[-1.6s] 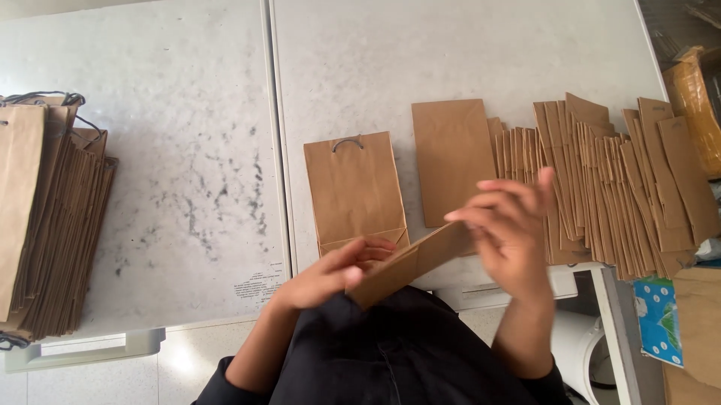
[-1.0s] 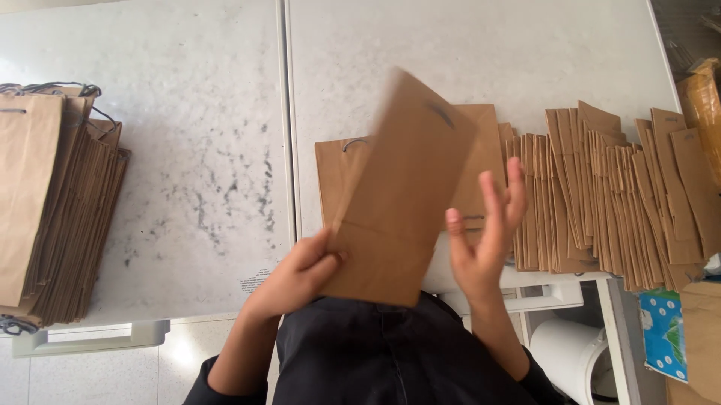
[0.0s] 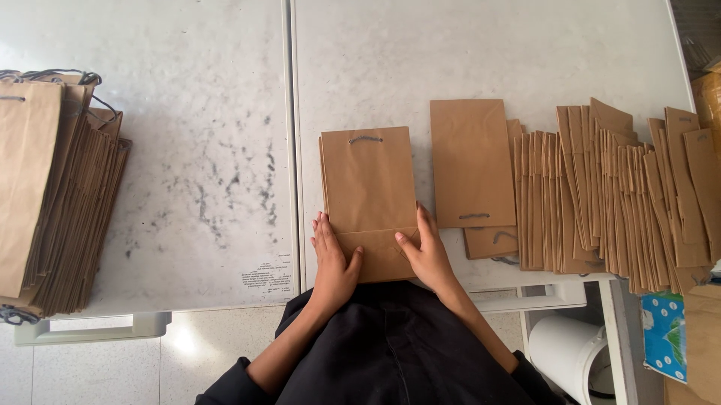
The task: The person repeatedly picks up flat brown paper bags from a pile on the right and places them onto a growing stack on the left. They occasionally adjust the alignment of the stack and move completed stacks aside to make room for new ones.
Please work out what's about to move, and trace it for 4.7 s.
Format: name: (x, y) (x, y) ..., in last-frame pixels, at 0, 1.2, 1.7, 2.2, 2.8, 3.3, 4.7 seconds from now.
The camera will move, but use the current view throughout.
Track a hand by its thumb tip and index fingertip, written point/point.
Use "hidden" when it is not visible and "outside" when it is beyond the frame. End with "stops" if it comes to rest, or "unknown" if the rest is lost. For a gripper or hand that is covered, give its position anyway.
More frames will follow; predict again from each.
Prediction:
stack of brown paper bags: (368, 206) (368, 206) (368, 206) (368, 206) (375, 224) (402, 198) (408, 222)
brown paper bag: (472, 163) (524, 237) (394, 216) (375, 208) (375, 219) hidden hidden
left hand: (361, 253)/(325, 215) (435, 277)/(424, 214) (387, 244)/(369, 228) (357, 218)/(307, 198) (360, 209)/(340, 211) (362, 234)/(337, 204) (364, 238)/(351, 201)
right hand: (395, 234)/(416, 201) (589, 304)/(578, 308) (450, 223)/(473, 169) (405, 209)/(420, 178) (398, 201)/(410, 186) (432, 227)/(440, 198) (428, 232)/(429, 226)

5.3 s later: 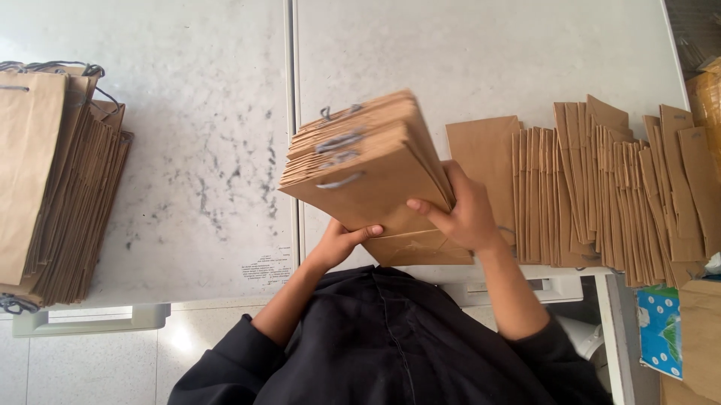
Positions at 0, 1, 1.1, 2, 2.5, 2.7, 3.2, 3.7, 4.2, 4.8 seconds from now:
stack of brown paper bags: (377, 178) (390, 201) (388, 202) (389, 191) (385, 194) (383, 186) (377, 178) (389, 186) (394, 218) (413, 172)
left hand: (380, 237)/(377, 212) (343, 217)/(332, 158) (344, 222)/(333, 168) (332, 212)/(317, 159) (335, 215)/(314, 171) (333, 222)/(318, 194) (354, 223)/(303, 187) (370, 218)/(331, 131) (368, 215)/(361, 171) (375, 213)/(360, 153)
right hand: (406, 203)/(429, 180) (379, 219)/(386, 169) (406, 227)/(413, 159) (434, 223)/(449, 189) (426, 223)/(438, 197) (436, 207)/(458, 163) (397, 181)/(396, 135) (405, 196)/(404, 138) (432, 254)/(434, 162) (415, 223)/(427, 185)

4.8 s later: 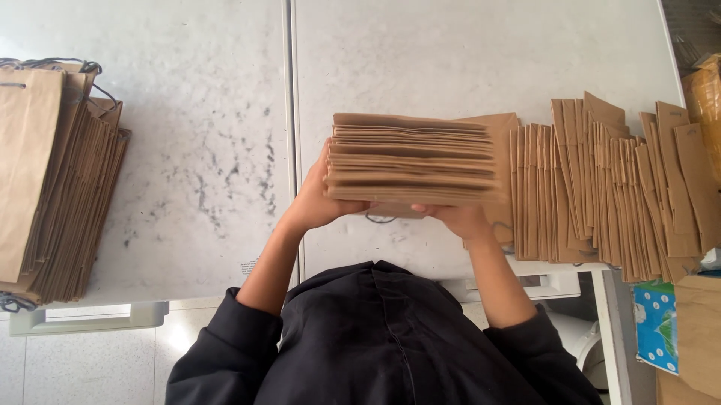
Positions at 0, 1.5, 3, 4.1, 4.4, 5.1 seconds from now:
stack of brown paper bags: (411, 164) (399, 166) (389, 216) (359, 198) (377, 143) (396, 177)
brown paper bag: hidden hidden (389, 216) (359, 198) (377, 188) (378, 179)
left hand: (373, 206)/(358, 146) (376, 204)/(348, 171) (402, 242)/(410, 262) (338, 197)/(332, 184) (351, 207)/(344, 176) (363, 207)/(351, 169)
right hand: (412, 217)/(424, 179) (396, 212)/(402, 201) (403, 193)/(382, 175) (383, 202)/(406, 180) (413, 193)/(420, 168) (414, 207)/(407, 194)

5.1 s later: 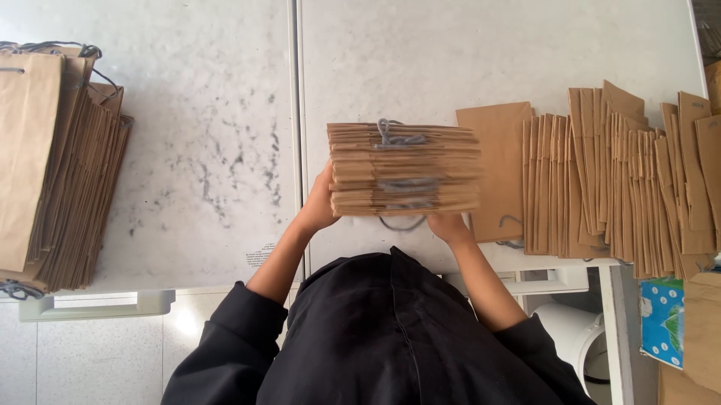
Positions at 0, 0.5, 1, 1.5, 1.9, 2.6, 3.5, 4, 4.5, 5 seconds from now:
stack of brown paper bags: (403, 171) (387, 168) (379, 179) (379, 176) (376, 174) (380, 181) stops
brown paper bag: (496, 172) (496, 172) (496, 172) (496, 172) (496, 172) (490, 165) (672, 130) (474, 178) (411, 176) (377, 155)
left hand: (369, 201)/(358, 162) (377, 166)/(350, 169) (371, 176)/(339, 162) (373, 173)/(337, 158) (316, 163)/(327, 148) (275, 177)/(292, 156) (330, 190)/(331, 171) (324, 196)/(338, 198) (326, 178)/(338, 173) (335, 174)/(328, 161)
right hand: (420, 202)/(413, 188) (404, 154)/(425, 159) (398, 170)/(415, 167) (397, 166)/(408, 161) (426, 164)/(424, 152) (460, 183)/(491, 160) (643, 217)/(655, 204) (436, 236)/(442, 193) (524, 260)/(474, 200) (435, 206)/(428, 185)

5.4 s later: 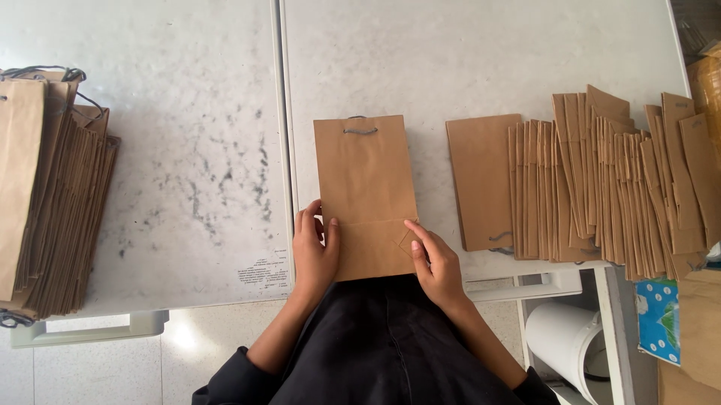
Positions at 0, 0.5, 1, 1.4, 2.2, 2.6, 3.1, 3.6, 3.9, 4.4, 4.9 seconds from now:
brown paper bag: hidden hidden hidden (570, 175) (583, 134) (479, 277) (385, 212) (372, 200) stops
left hand: (334, 221)/(320, 202) (337, 223)/(321, 200) (338, 218)/(313, 194) (333, 214)/(309, 193) (316, 211)/(293, 186) (310, 218)/(363, 211) (365, 235)/(337, 185) (365, 214)/(328, 175) (367, 221)/(330, 180) (369, 218)/(334, 176) (362, 211)/(322, 174)
right hand: (415, 243)/(404, 221) (407, 241)/(399, 220) (547, 186)/(568, 174) (555, 166)/(575, 156) (601, 160)/(592, 156) (547, 263)/(549, 259) (433, 224)/(440, 183) (398, 214)/(406, 179) (397, 220)/(403, 186) (399, 220)/(407, 184) (547, 172)/(564, 153)

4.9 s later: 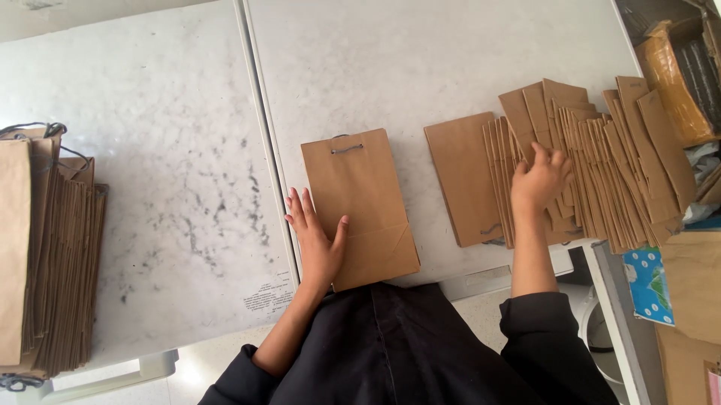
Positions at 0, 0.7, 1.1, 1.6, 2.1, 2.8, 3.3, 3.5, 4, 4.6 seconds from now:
brown paper bag: (530, 152) (410, 220) (365, 212) stops
brown paper bag: hidden hidden hidden hidden hidden (547, 145) (553, 112) (492, 154) (361, 227) (363, 200)
left hand: (347, 219)/(304, 188) (287, 215)/(333, 195) (332, 221)/(304, 199) (345, 216)/(306, 186) (348, 213)/(309, 182) (335, 215)/(296, 190) (317, 215)/(286, 197) (309, 213)/(292, 192) (300, 221)/(319, 205) (333, 228)/(318, 212)
right hand: (522, 163)/(535, 144) (439, 197)/(436, 192) (435, 196)/(406, 182) (384, 224)/(398, 187) (381, 219)/(394, 183) (534, 158)/(542, 145) (567, 148)/(561, 140) (540, 160)/(543, 161) (419, 193)/(410, 201) (391, 198)/(385, 183)

